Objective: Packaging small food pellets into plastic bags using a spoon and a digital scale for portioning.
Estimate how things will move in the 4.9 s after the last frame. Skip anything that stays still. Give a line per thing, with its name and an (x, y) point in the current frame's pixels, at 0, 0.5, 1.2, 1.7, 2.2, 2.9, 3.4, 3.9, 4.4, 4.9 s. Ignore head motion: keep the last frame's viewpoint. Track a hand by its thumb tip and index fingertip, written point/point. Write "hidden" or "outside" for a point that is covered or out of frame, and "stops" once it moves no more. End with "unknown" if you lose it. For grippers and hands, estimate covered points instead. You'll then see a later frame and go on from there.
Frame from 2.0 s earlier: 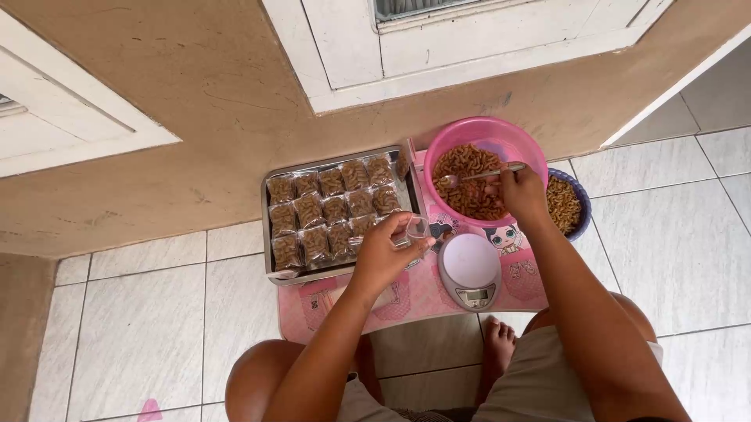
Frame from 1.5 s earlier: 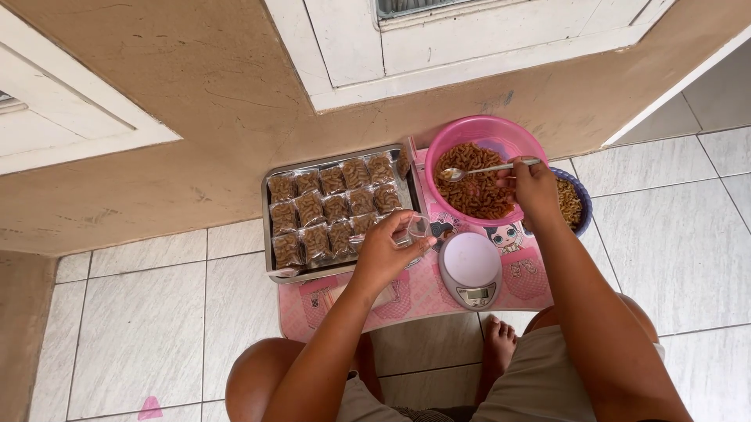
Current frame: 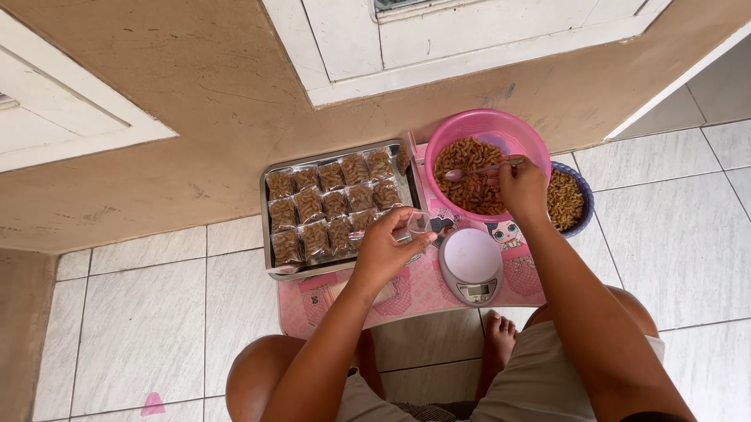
long metal spoon: (481, 170) (475, 166) (484, 165) (485, 174) (487, 173) (480, 168) (485, 166) (487, 162) (474, 189) (483, 169)
right hand: (498, 166)/(493, 169) (490, 165)/(486, 170) (517, 157)/(506, 162) (522, 161)/(507, 165) (518, 166)/(507, 168) (498, 163)/(490, 165) (512, 160)/(503, 163) (522, 155)/(509, 158) (506, 182)/(495, 186) (497, 166)/(493, 168)

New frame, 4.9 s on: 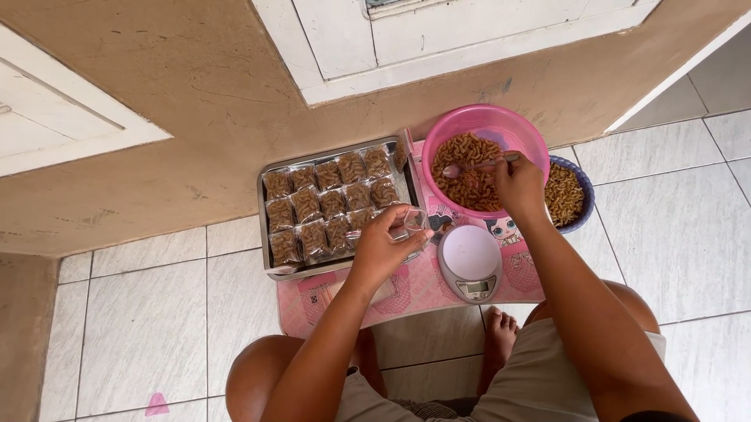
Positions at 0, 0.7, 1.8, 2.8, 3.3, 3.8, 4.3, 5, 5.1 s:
right hand: (494, 161)/(490, 163) (497, 158)/(489, 159) (521, 155)/(507, 158) (494, 162)/(488, 164) (491, 160)/(483, 164) (512, 154)/(503, 157) (517, 163)/(502, 166) (495, 160)/(491, 163) (489, 162)/(486, 166)

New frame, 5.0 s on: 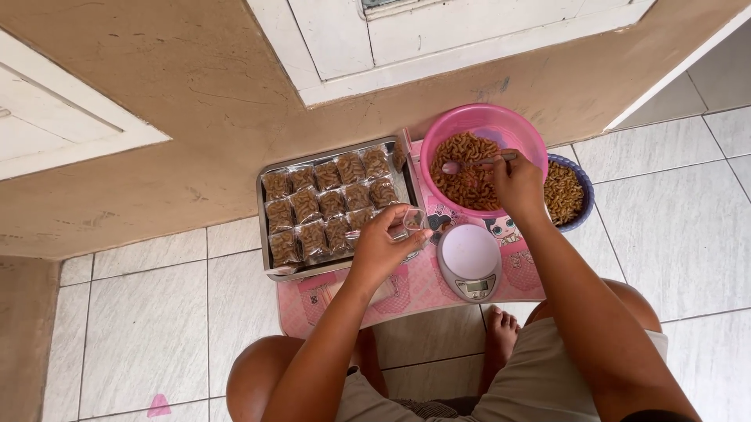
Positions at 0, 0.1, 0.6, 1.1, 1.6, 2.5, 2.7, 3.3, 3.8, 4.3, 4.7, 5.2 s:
long metal spoon: (478, 162) (472, 164) (476, 161) (490, 158) (473, 188) (479, 166) (478, 166) (491, 158) (484, 175) (493, 175) (505, 167) (481, 168)
right hand: (494, 160)/(489, 162) (487, 161)/(485, 165) (499, 157)/(491, 163) (525, 147)/(512, 151) (507, 174)/(495, 178) (493, 160)/(489, 167) (496, 160)/(488, 169) (524, 149)/(512, 153) (523, 158)/(508, 164) (531, 169)/(517, 171) (524, 168)/(520, 167) (496, 169)/(492, 169)

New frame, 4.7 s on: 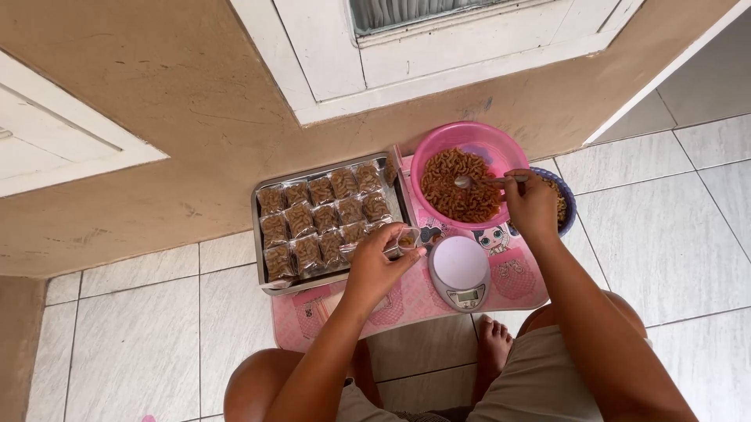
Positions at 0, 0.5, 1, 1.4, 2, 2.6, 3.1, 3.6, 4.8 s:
long metal spoon: (489, 181) (468, 182) (467, 181) (475, 183) (481, 185) (473, 190) (493, 182) (481, 187) (460, 201)
right hand: (508, 181)/(504, 180) (481, 182)/(478, 183) (489, 178)/(486, 182) (511, 179)/(500, 179) (515, 187)/(506, 184) (489, 196)/(485, 191) (514, 186)/(511, 183) (503, 188)/(495, 189) (495, 203)/(486, 196)

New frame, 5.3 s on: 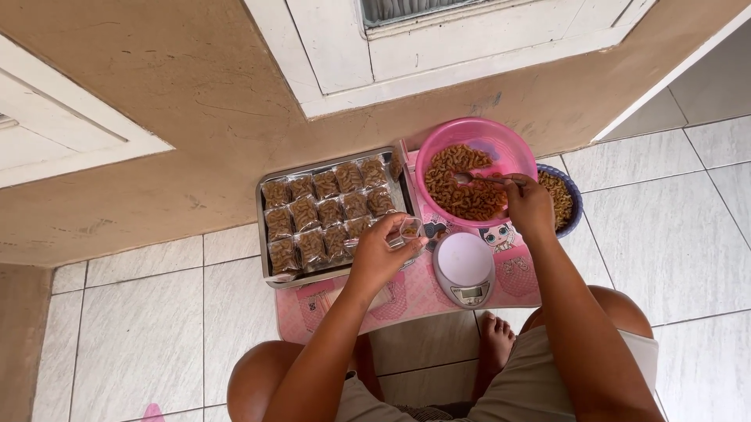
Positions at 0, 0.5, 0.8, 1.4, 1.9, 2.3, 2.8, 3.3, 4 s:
long metal spoon: (487, 179) (485, 184) (485, 181) (474, 202) (500, 172) (488, 182) (479, 186) (481, 183) (487, 182)
right hand: (511, 183)/(503, 181) (512, 185)/(504, 186) (516, 183)/(506, 184) (512, 194)/(499, 192) (538, 178)/(529, 173) (515, 182)/(507, 180) (501, 185)/(495, 186) (515, 181)/(505, 182) (525, 189)/(516, 184)

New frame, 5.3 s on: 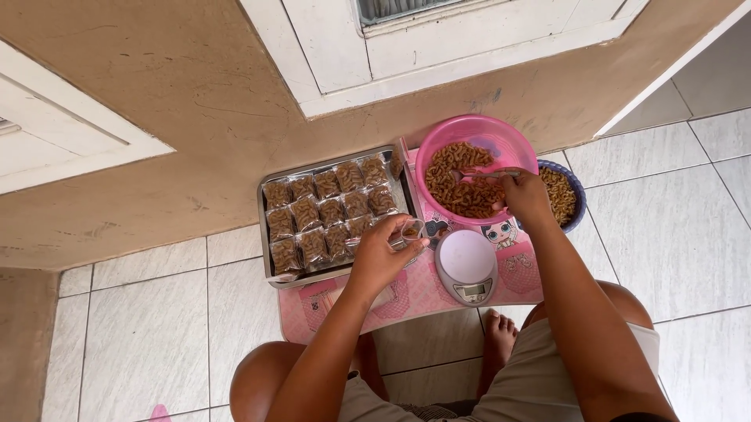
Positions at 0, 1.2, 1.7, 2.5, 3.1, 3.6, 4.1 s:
long metal spoon: (483, 175) (472, 196) (496, 172) (485, 172) (496, 170) (485, 171) (474, 173)
small clear plastic bag: (408, 233) (408, 232) (407, 232) (407, 232) (394, 222) (403, 235) (407, 235)
left hand: (426, 244)/(412, 220) (426, 242)/(412, 218) (427, 242)/(412, 219) (426, 245)/(412, 221) (410, 229)/(399, 209) (421, 242)/(409, 222) (424, 245)/(412, 224)
right hand: (506, 179)/(497, 180) (513, 192)/(499, 188) (524, 172)/(517, 171) (507, 170)/(499, 172) (524, 170)/(516, 170) (504, 172)/(497, 174) (499, 169)/(492, 178)

